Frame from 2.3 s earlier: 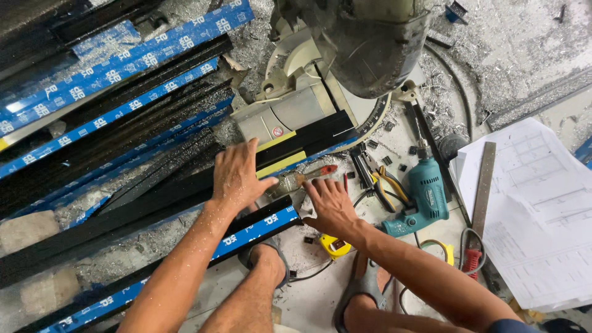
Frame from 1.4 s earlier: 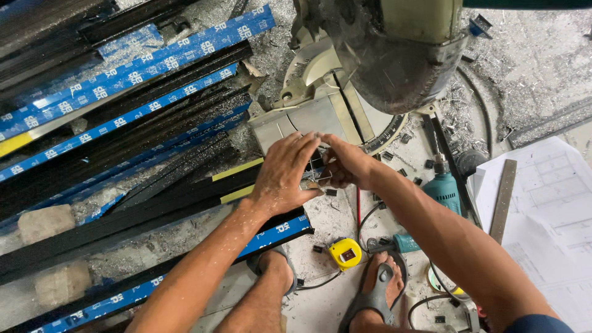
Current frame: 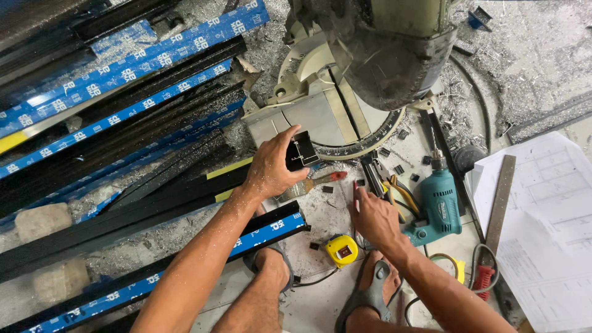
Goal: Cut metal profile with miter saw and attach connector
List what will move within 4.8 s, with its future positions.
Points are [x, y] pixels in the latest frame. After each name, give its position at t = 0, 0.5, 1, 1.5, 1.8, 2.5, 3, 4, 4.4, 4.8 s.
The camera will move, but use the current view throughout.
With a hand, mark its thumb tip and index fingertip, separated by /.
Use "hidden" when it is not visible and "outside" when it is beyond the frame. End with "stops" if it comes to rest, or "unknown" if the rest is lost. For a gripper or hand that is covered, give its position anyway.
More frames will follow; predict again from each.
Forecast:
long black metal profile with yellow tape: [162, 208] [160, 208] [157, 209] [143, 211] [141, 210] [140, 211] [140, 212] [155, 207] [166, 194] [177, 166]
red pencil: [356, 199] [354, 198] [380, 157] [306, 171] [283, 176] [285, 170] [290, 171] [352, 206] [332, 237] [332, 237]
short black profile offcut: [301, 152] [301, 151] [300, 151] [300, 149] [299, 148] [298, 148] [299, 148] [340, 196] [356, 215] [356, 215]
left hand: [307, 170]/[299, 123] [305, 171]/[298, 122] [307, 170]/[295, 124] [307, 170]/[294, 124] [299, 166]/[294, 124] [299, 168]/[294, 127] [298, 166]/[296, 129] [230, 209]/[215, 163] [237, 190]/[221, 154] [264, 157]/[234, 112]
right hand: [352, 207]/[357, 201] [350, 203]/[350, 193] [358, 161]/[354, 164] [302, 165]/[299, 162] [293, 165]/[294, 164] [295, 164]/[297, 164] [296, 164]/[298, 164] [354, 193]/[347, 193] [374, 228]/[349, 210] [484, 79]/outside

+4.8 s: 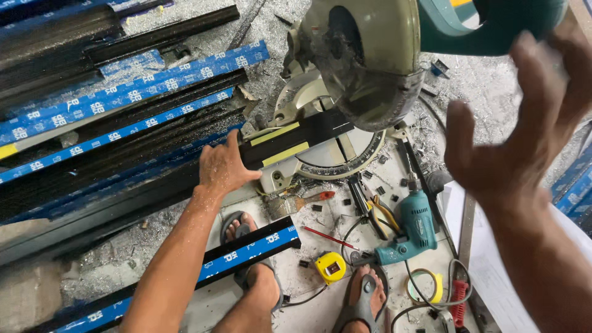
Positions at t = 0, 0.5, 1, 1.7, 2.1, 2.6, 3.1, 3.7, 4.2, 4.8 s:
long black metal profile with yellow tape: [180, 179] [179, 176] [176, 179] [175, 180] [175, 180] [175, 179] [174, 179] [173, 179] [167, 181] [162, 184]
miter saw head with teal handle: [372, 54] [376, 57] [377, 78] [374, 85] stops
left hand: [261, 174]/[236, 132] [262, 170]/[239, 147] [263, 172]/[239, 143] [263, 173]/[240, 144] [263, 172]/[240, 144] [262, 172]/[241, 145] [262, 172]/[240, 143] [260, 172]/[237, 145] [256, 172]/[231, 148] [251, 177]/[226, 152]
right hand: [451, 101]/[507, 50] [456, 2]/[470, 21] [443, 95]/[478, 15] [438, 117]/[470, 53] stops

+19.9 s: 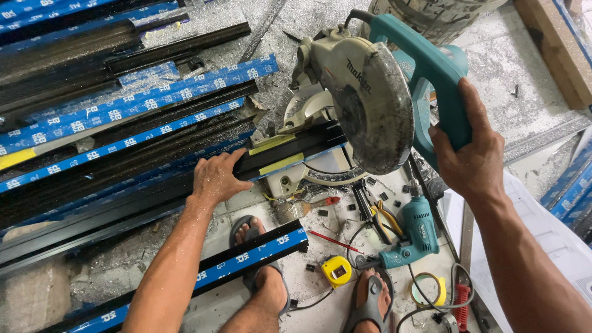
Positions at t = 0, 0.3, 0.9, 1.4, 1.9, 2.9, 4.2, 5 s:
long black metal profile with yellow tape: [175, 192] [175, 193] [175, 193] [176, 192] [178, 191] [182, 190] [187, 188] [189, 187]
left hand: [252, 184]/[243, 149] [252, 184]/[244, 148] [253, 184]/[245, 148] [254, 183]/[245, 148] [256, 183]/[247, 147] [260, 181]/[246, 143] [265, 180]/[248, 141] [268, 178]/[249, 139]

